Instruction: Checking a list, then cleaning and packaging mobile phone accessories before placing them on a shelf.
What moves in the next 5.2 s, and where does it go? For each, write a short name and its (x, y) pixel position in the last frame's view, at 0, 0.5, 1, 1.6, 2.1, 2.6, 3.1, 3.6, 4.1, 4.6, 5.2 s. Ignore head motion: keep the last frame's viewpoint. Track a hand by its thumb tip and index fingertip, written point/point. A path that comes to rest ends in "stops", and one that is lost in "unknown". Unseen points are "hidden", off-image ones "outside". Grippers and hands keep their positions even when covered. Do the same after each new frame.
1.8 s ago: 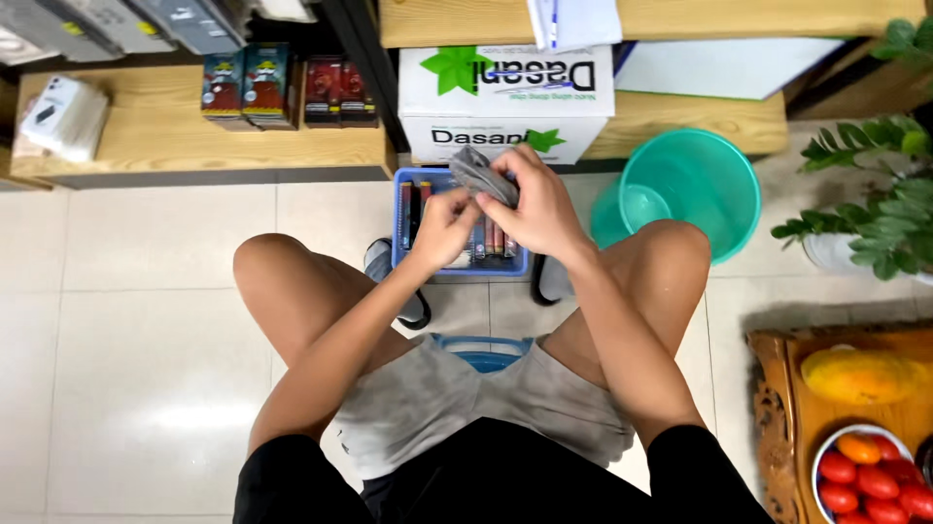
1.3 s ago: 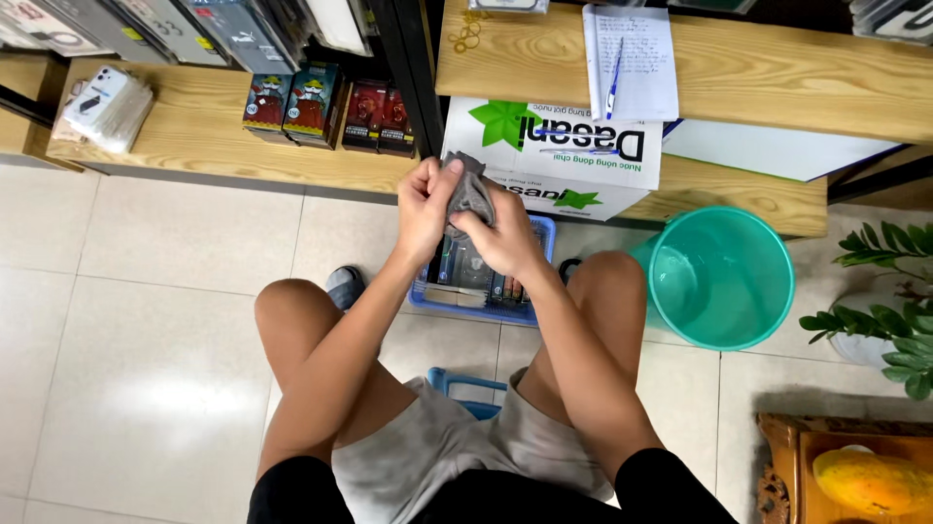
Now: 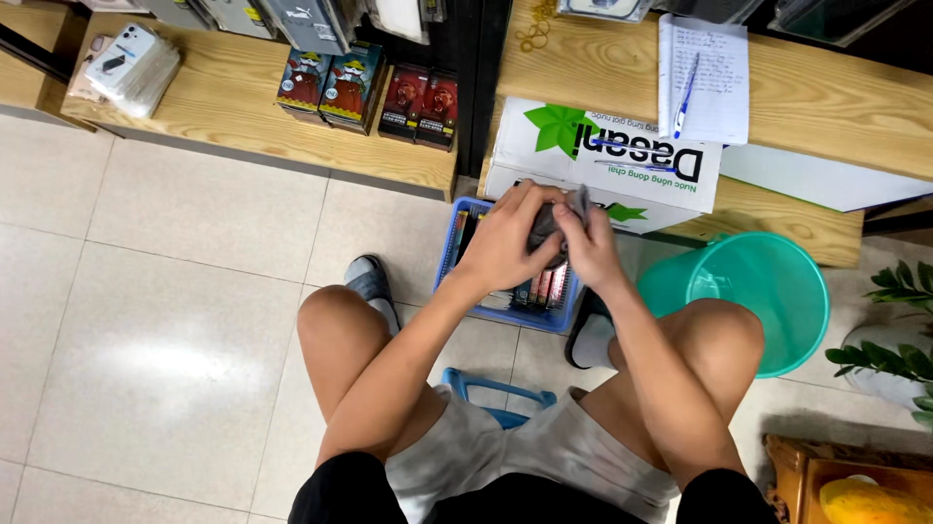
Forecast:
gray cleaning cloth: (554, 223) (550, 192) (540, 214) (577, 220) (538, 205) (533, 162) (549, 182) (545, 164) (559, 149) (562, 158) (562, 150)
left hand: (557, 236)/(562, 199) (522, 164)/(520, 168) (529, 185)/(529, 185) (544, 202)/(541, 218) (527, 202)/(534, 197) (507, 172)/(510, 148) (480, 156)/(478, 174) (438, 127)/(447, 126) (451, 126)/(448, 110) (436, 123)/(446, 124) (439, 126)/(443, 114)
right hand: (564, 201)/(560, 211) (592, 177)/(582, 212) (550, 224)/(559, 209) (604, 235)/(592, 207) (605, 188)/(565, 185) (600, 231)/(572, 208) (658, 164)/(642, 189) (630, 169)/(643, 189) (673, 152)/(668, 154) (698, 163)/(694, 160) (694, 159)/(705, 157)

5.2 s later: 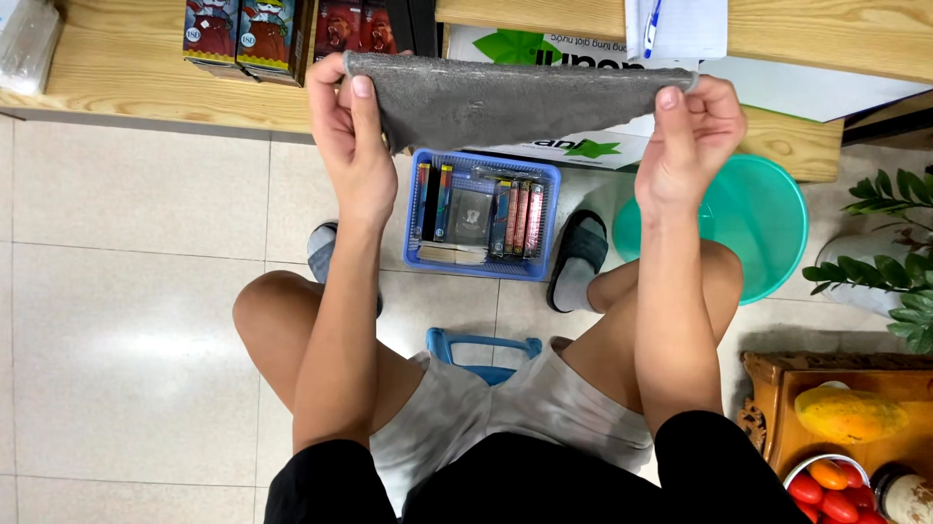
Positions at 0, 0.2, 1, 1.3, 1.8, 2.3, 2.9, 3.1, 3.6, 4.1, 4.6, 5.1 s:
gray cleaning cloth: (513, 99) (519, 109) (510, 120) (502, 139) (511, 132) (489, 147) (474, 139) (467, 147) (495, 152) (497, 130) (604, 101) (758, 125)
left hand: (357, 86)/(362, 68) (383, 87)/(359, 59) (390, 86)/(409, 85) (480, 134)/(482, 120) (503, 151)/(507, 126) (467, 128)/(470, 121) (447, 116)/(453, 110) (431, 107)/(436, 97) (454, 118)/(456, 115) (546, 173)/(547, 146) (564, 206)/(567, 175) (515, 227)/(511, 218)
right hand: (667, 93)/(680, 89) (664, 93)/(699, 100) (637, 85)/(654, 79) (520, 142)/(533, 135) (517, 151)/(508, 139) (520, 162)/(531, 143) (495, 166)/(513, 148) (513, 155)/(527, 150) (556, 125)/(575, 95) (572, 162)/(517, 141) (644, 105)/(596, 87) (852, 112)/(800, 60)

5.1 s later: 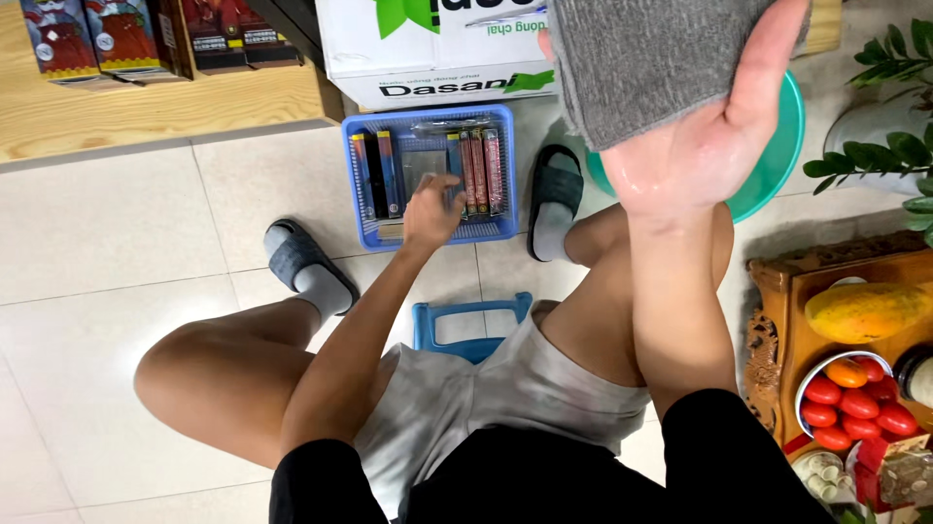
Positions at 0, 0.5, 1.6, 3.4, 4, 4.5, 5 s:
gray cleaning cloth: (663, 61) (665, 71) (627, 92) (568, 74) (583, 82) (560, 94) (581, 90)
blue screen protector box: (455, 163) (450, 174) (398, 167) (387, 174) (379, 182) stops
dark red screen protector box: (468, 172) (468, 172) (468, 172) (468, 172) (468, 172) (455, 174) (436, 177)
left hand: (463, 193)/(458, 182) (474, 206)/(448, 197) (406, 197)/(390, 187) (414, 217)/(415, 190) (442, 175)/(438, 179) (466, 186)/(449, 179) (443, 193)/(416, 178)
right hand: (793, 18)/outside (816, 48)/outside (756, 52)/outside (704, 49)/outside (723, 53)/outside (691, 50)/outside (710, 43)/outside

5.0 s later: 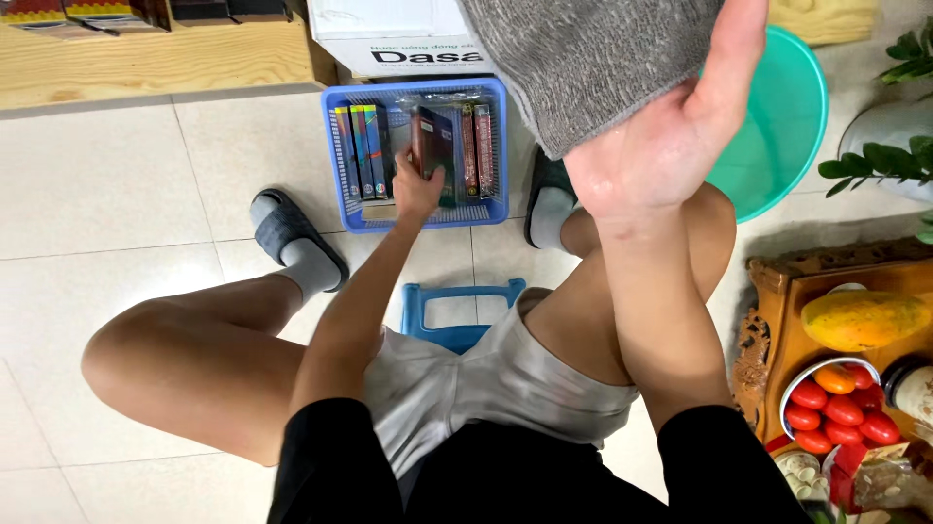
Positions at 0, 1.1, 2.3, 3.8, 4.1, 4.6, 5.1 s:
gray cleaning cloth: (590, 61) (406, 49) (300, 154) (357, 148) (384, 118) outside (362, 140)
dark red screen protector box: (433, 151) (265, 156) (360, 184) (219, 98) (263, 118) (375, 190) (203, 92)
left hand: (441, 169)/(413, 152) (235, 128)/(71, 23) (333, 99)/(367, 77) (188, 59)/(208, 32) (253, 72)/(235, 15) (375, 142)/(390, 82) (145, 67)/(160, 42)
right hand: (751, 10)/outside (374, 151)/(372, 76) (332, 236)/(282, 117) (323, 178)/(328, 106) (343, 168)/(339, 165) (490, 12)/outside (351, 190)/(331, 139)

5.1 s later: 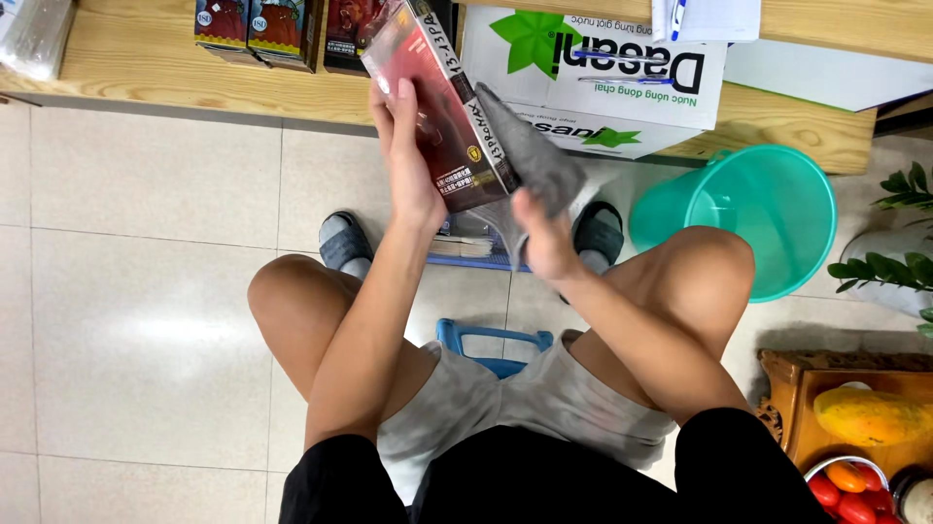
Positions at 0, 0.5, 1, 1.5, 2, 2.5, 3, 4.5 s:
gray cleaning cloth: (532, 163) (453, 194) (556, 90) (581, 114) (519, 171) (563, 110) (598, 101) (533, 127)
dark red screen protector box: (445, 109) (415, 93) (514, 207) (462, 131) (444, 121) (512, 200) (488, 161) (433, 134)
left hand: (404, 88)/(402, 75) (370, 89)/(444, 81) (517, 150)/(542, 169) (401, 93)/(477, 74) (392, 89)/(384, 70) (523, 159)/(498, 114) (468, 102)/(463, 111) (406, 104)/(346, 76)
right hand: (518, 196)/(502, 160) (455, 254)/(440, 183) (560, 140)/(563, 48) (650, 109)/(584, 79) (482, 185)/(494, 129) (540, 135)/(573, 75) (654, 120)/(612, 82) (531, 146)/(513, 131)

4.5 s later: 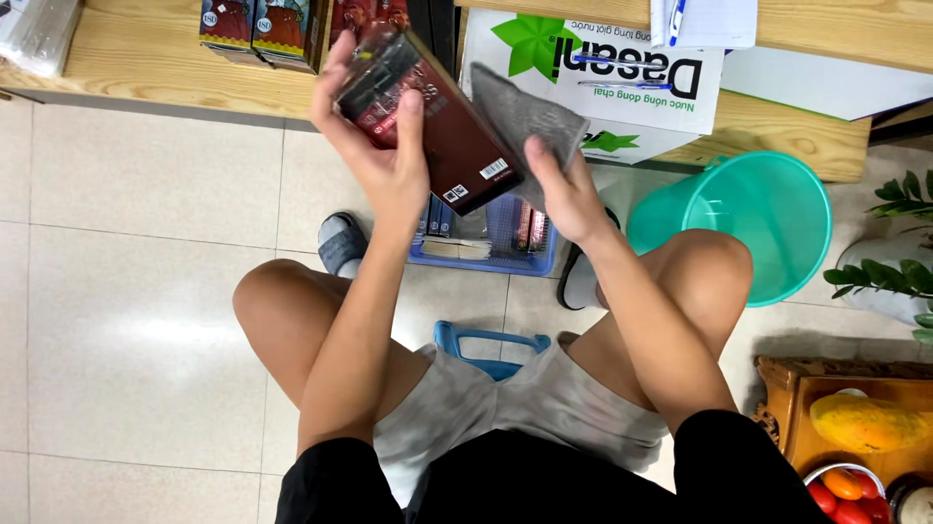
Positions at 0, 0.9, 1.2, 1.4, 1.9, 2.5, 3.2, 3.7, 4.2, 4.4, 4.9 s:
gray cleaning cloth: (532, 124) (545, 147) (523, 138) (533, 133) (512, 161) (493, 175) (511, 182) (524, 149) (555, 104) (582, 121) (659, 109)
dark red screen protector box: (433, 127) (467, 109) (466, 116) (475, 108) (448, 124) (430, 128) (446, 140) (503, 189) (508, 195) (489, 174) (461, 164)
left hand: (407, 96)/(348, 68) (400, 89)/(338, 46) (400, 78)/(417, 57) (419, 82)/(422, 78) (384, 87)/(379, 52) (383, 113)/(384, 100) (467, 137)/(428, 134) (537, 202)/(483, 195) (529, 218)/(473, 206) (512, 192)/(459, 193) (483, 137)/(437, 162)
right hand: (530, 142)/(513, 127) (495, 162)/(504, 150) (495, 162)/(516, 148) (504, 155)/(524, 143) (488, 175)/(510, 165) (476, 185)/(486, 157) (534, 151)/(521, 147) (546, 204)/(508, 140) (575, 130)/(548, 82) (610, 82)/(610, 94) (683, 98)/(706, 153)

